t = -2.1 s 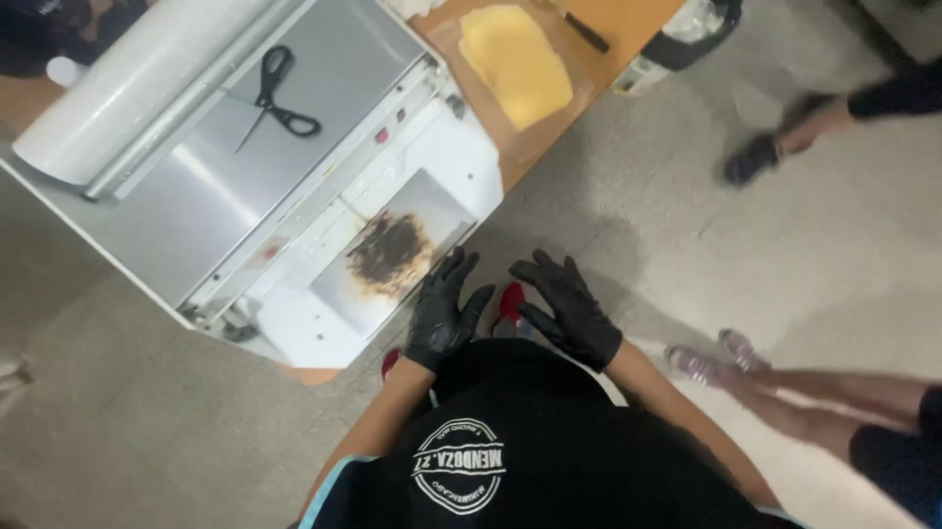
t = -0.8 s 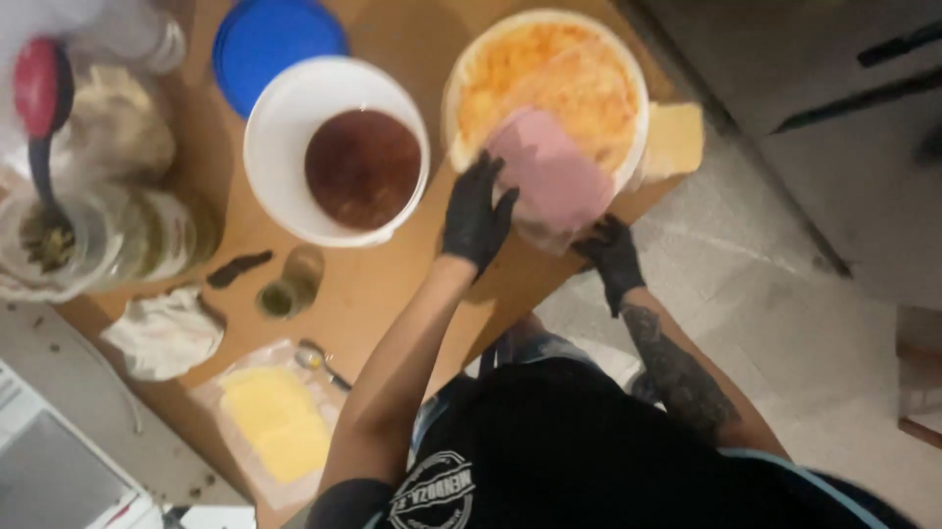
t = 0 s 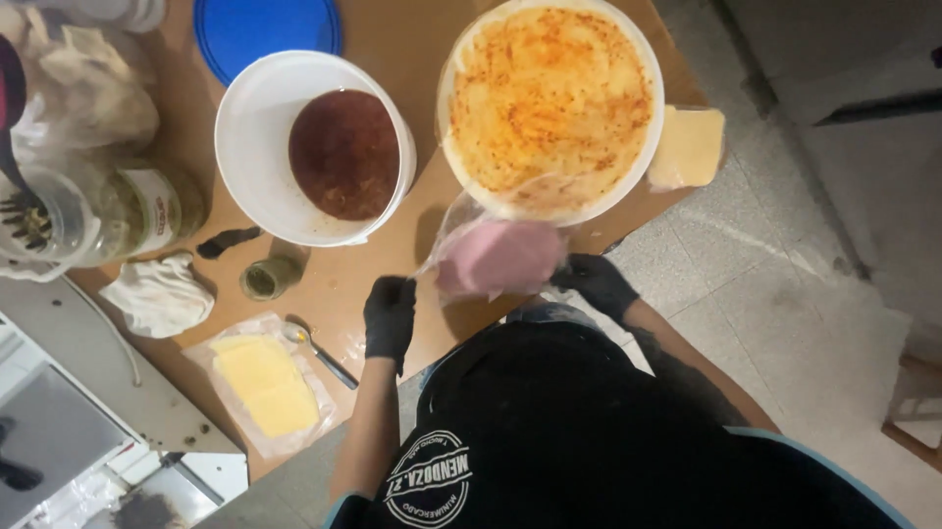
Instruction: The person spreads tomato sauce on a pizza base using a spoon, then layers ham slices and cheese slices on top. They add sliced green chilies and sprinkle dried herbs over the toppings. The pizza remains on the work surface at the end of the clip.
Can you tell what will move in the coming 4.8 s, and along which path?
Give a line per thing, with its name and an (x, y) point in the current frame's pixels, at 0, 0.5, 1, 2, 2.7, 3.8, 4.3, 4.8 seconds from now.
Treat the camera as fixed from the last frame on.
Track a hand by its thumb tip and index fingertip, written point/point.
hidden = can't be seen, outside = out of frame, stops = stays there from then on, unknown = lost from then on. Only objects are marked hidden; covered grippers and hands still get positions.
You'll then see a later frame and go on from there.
pizza base on white plate: (551, 110) (555, 109) (574, 96) (365, 357) (358, 363) (404, 302) stops
stack of pizza bases: hidden hidden hidden (548, 148) (535, 91) (538, 20) stops
ham slices on plastic wrap: (499, 256) (464, 283) (464, 283) (466, 285) (522, 225) stops
black-handled metal spoon: (321, 354) (321, 354) (321, 354) hidden hidden (308, 348) (317, 329) (332, 167)
left hand: (411, 280)/(409, 287) (481, 210)/(444, 181) (479, 164)/(439, 155) (306, 437)/(312, 432) (292, 427)/(303, 410) (334, 352)/(301, 358) (333, 359)/(327, 354) (285, 278)/(221, 257)
right hand: (550, 279)/(552, 276) (658, 90)/(675, 63) (663, 66)/(693, 35) (497, 263)/(542, 240) (515, 155)/(529, 148) (434, 255)/(433, 250) (360, 387)/(343, 342) (341, 171)/(339, 168)

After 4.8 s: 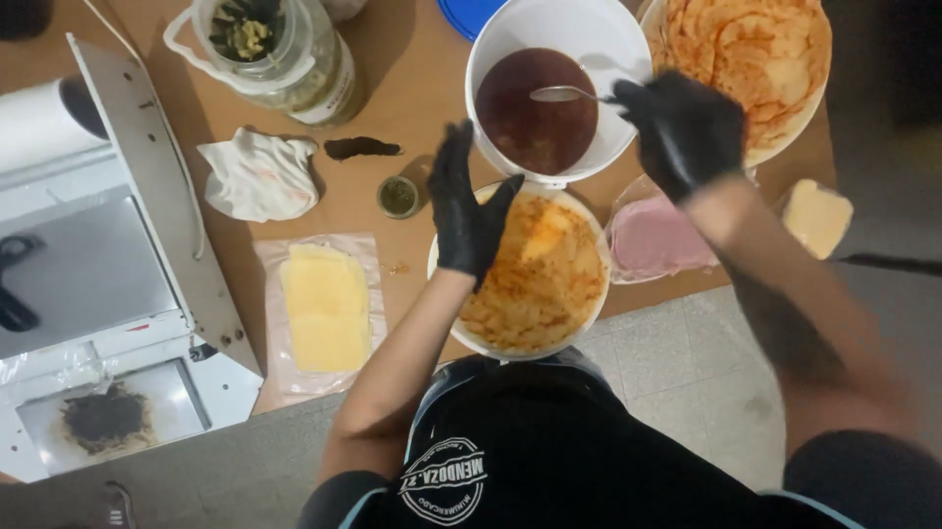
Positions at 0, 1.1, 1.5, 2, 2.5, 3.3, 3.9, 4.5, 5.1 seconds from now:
black-handled metal spoon: (592, 97) (589, 135) (588, 150) (582, 220) (546, 257) (564, 187) (580, 128) (575, 253) (578, 283)
left hand: (516, 180)/(470, 133) (474, 253)/(439, 236) (464, 307)/(425, 281) (482, 345)/(444, 292) (477, 334)/(448, 288) (485, 336)/(447, 275) (482, 337)/(448, 277) (483, 338)/(449, 287) (488, 339)/(450, 289)
right hand: (623, 99)/(620, 96) (623, 131)/(611, 128) (627, 136)/(618, 132) (616, 207)/(599, 204) (570, 262)/(558, 253) (509, 73)/(511, 80) (602, 135)/(595, 130) (622, 273)/(593, 252) (610, 295)/(596, 286)

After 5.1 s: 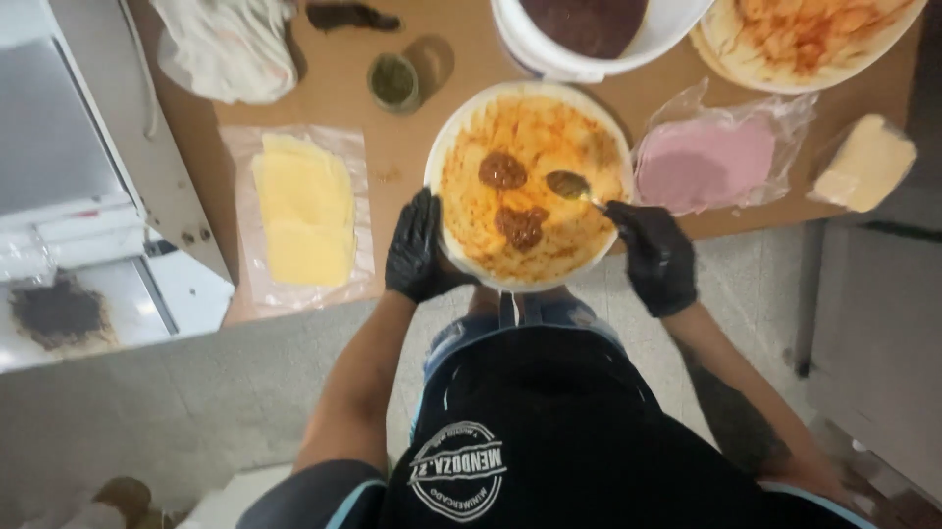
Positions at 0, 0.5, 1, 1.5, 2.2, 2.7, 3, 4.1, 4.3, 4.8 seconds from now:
black-handled metal spoon: (592, 201) (594, 113) (597, 15) (646, 63) (599, 182) (557, 222) (555, 160) (489, 223) (524, 258) (566, 250)
left hand: (478, 267)/(439, 205) (478, 276)/(432, 195) (478, 275)/(433, 197) (477, 273)/(433, 206) (485, 283)/(433, 212) (471, 263)/(444, 205) (468, 265)/(441, 202) (476, 278)/(421, 197) (475, 276)/(420, 199) (482, 287)/(424, 197)
right hand: (623, 225)/(610, 212) outside outside/(615, 7) (674, 81)/(666, 67) (635, 194)/(614, 180) (576, 230)/(570, 217) (578, 180)/(579, 168) (509, 254)/(505, 239) (537, 278)/(523, 258) (581, 278)/(574, 264)

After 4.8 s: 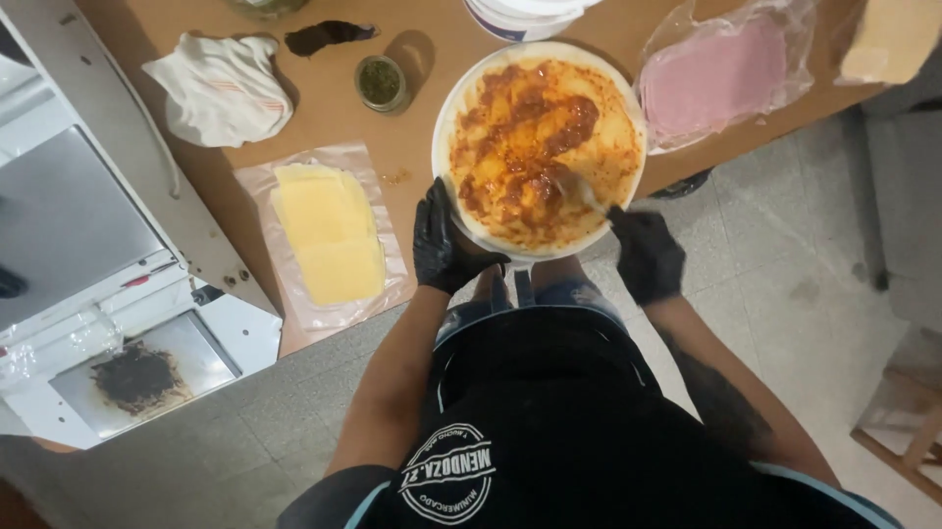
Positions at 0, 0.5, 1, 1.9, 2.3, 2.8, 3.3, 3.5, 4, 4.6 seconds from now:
pizza base on white plate: (539, 150) (539, 150) (539, 150) (537, 158) (502, 174) (507, 171) (511, 171) (510, 170) (509, 178) (512, 171)
black-handled metal spoon: (595, 203) (564, 218) (597, 236) (622, 147) (568, 154) (539, 118) (520, 128) (559, 128) (559, 133) (578, 250)
left hand: (519, 260)/(442, 185) (525, 259)/(447, 184) (529, 260)/(450, 185) (441, 175)/(406, 166) (407, 199)/(417, 205) (427, 201)/(415, 198) (430, 202)/(419, 198) stops
right hand: (617, 228)/(606, 214) (586, 246)/(574, 223) (623, 258)/(610, 238) (630, 173)/(630, 164) (586, 166)/(591, 154) (566, 143)/(543, 119) (546, 158)/(534, 137) (575, 164)/(568, 134) (580, 166)/(569, 132) (602, 269)/(604, 262)

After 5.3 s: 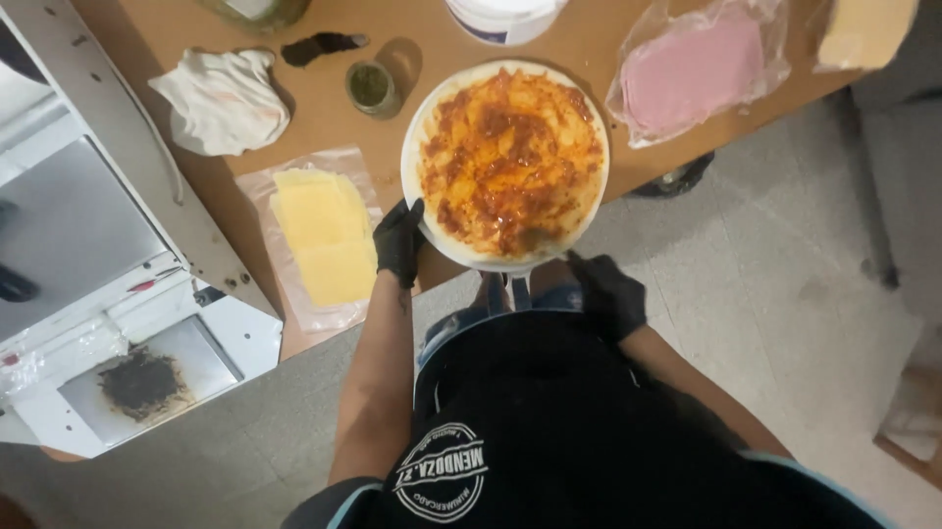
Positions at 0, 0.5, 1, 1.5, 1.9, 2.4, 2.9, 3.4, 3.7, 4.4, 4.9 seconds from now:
black-handled metal spoon: (559, 251) (544, 210) (480, 193) (471, 151) (538, 121) (572, 213) (578, 165) (571, 145) (589, 170) (579, 143) (619, 23)
left hand: (429, 195)/(417, 192) (434, 208)/(410, 193) (383, 221)/(391, 199) (386, 222)/(390, 201) (393, 219)/(392, 199) (384, 222)/(391, 197) (410, 217)/(402, 200) (409, 217)/(403, 202) (410, 216)/(401, 200) (410, 217)/(396, 200) (432, 231)/(416, 210)
right hand: (578, 275)/(570, 256) (553, 239)/(554, 221) (514, 187)/(496, 186) (502, 166)/(483, 151) (549, 148)/(553, 147) (590, 223)/(589, 217) (594, 180)/(611, 154) (579, 163)/(586, 163) (603, 190)/(606, 178) (605, 174)/(595, 143) (646, 26)/(634, 20)

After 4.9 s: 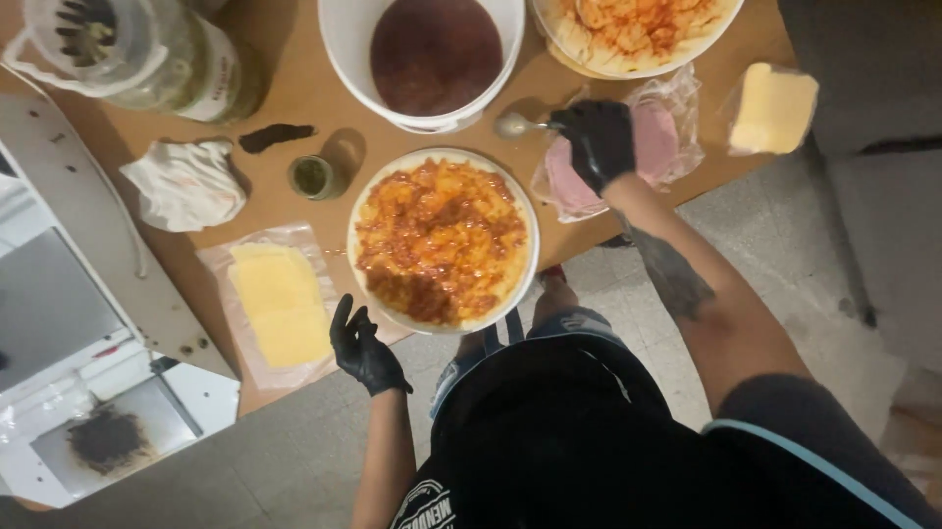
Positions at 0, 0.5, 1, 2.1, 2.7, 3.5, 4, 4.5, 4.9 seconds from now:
ham slices on plastic wrap: (626, 154) (626, 154) (617, 151) (620, 146) (622, 144) (635, 135) (682, 95) stops
single ham slice: hidden hidden hidden hidden hidden hidden (596, 142) (612, 142) (616, 145)
left hand: (362, 320)/(344, 304) (582, 220)/(588, 197) (567, 229)/(560, 186) (557, 157)/(557, 135) (582, 164)/(554, 140) (580, 160)/(564, 140) (594, 150)/(583, 142) (606, 149)/(596, 131) (606, 147)/(598, 131)
right hand: (560, 132)/(549, 126) (591, 197)/(588, 168) (571, 195)/(577, 174) (641, 135)/(631, 113) (605, 158)/(600, 118) (603, 138)/(605, 121) (604, 135)/(603, 114) (611, 153)/(613, 136) (615, 152)/(615, 135)

